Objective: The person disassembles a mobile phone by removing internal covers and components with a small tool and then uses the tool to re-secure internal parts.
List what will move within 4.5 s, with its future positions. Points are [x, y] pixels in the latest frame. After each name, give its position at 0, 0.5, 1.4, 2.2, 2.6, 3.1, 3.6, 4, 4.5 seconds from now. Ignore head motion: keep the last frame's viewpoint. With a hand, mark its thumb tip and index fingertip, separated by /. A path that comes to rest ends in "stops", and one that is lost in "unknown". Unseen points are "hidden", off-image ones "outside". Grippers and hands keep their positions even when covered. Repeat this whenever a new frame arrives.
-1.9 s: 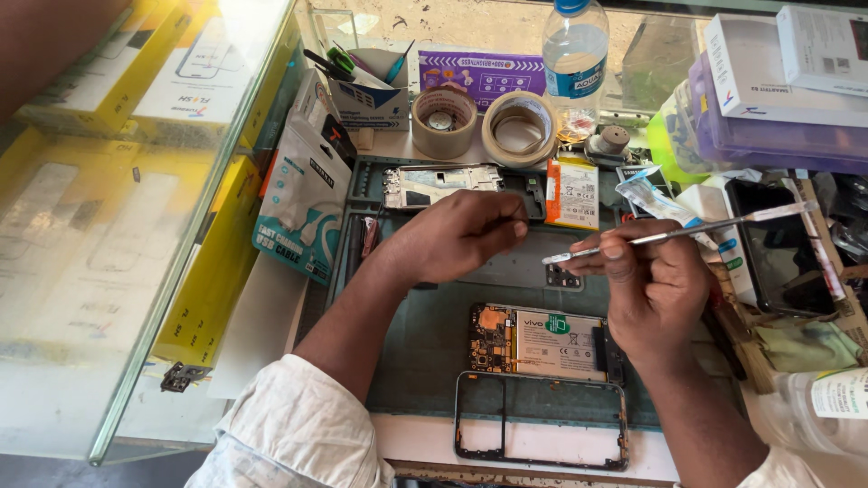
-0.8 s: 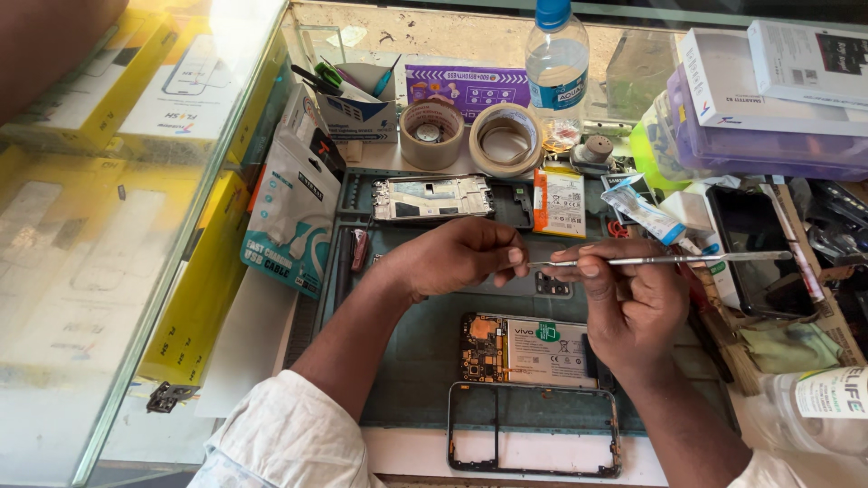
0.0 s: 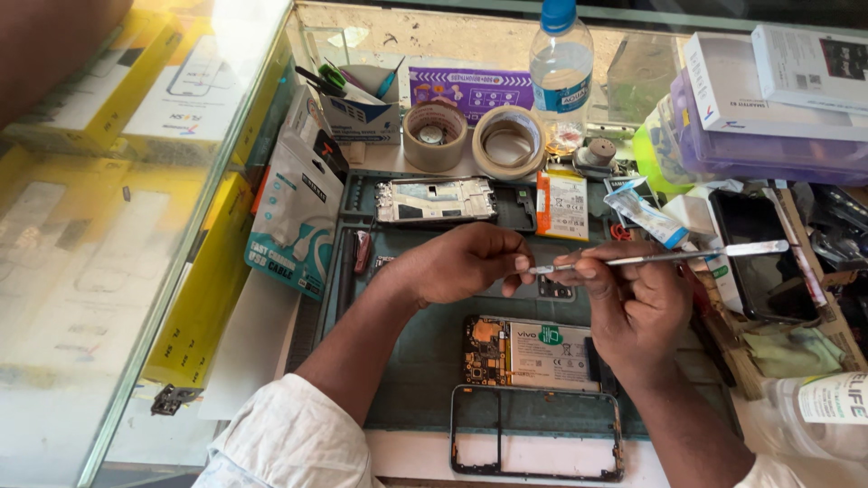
left hand: [526, 265]/[527, 279] [525, 266]/[524, 275] [527, 266]/[531, 270] [526, 261]/[528, 264] [524, 257]/[522, 260] [526, 271]/[527, 267] [530, 271]/[534, 275] [535, 275]/[540, 276] [526, 266]/[539, 263]

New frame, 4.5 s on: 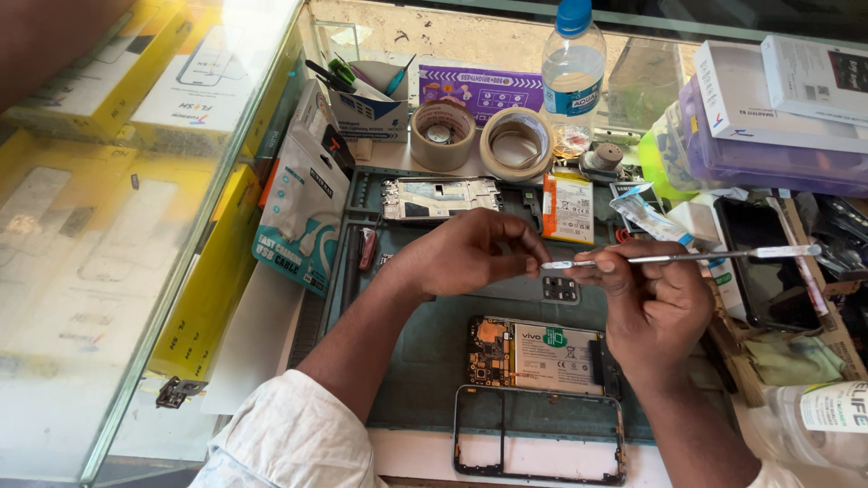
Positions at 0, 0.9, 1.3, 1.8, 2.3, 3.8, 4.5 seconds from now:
slim metal pry tool: [679, 258] [641, 277] [560, 331] [540, 340] [536, 340] [540, 338] [526, 335]
left hand: [535, 266]/[547, 264] [498, 292]/[490, 274] [474, 325]/[466, 300] [472, 327]/[467, 302] [475, 327]/[470, 304] [509, 362]/[540, 324] [517, 339]/[533, 329]
right hand: [606, 258]/[614, 251] [572, 291]/[573, 285] [509, 360]/[520, 349] [495, 371]/[505, 361] [491, 371]/[501, 361] [485, 374]/[504, 359] [496, 364]/[490, 351]

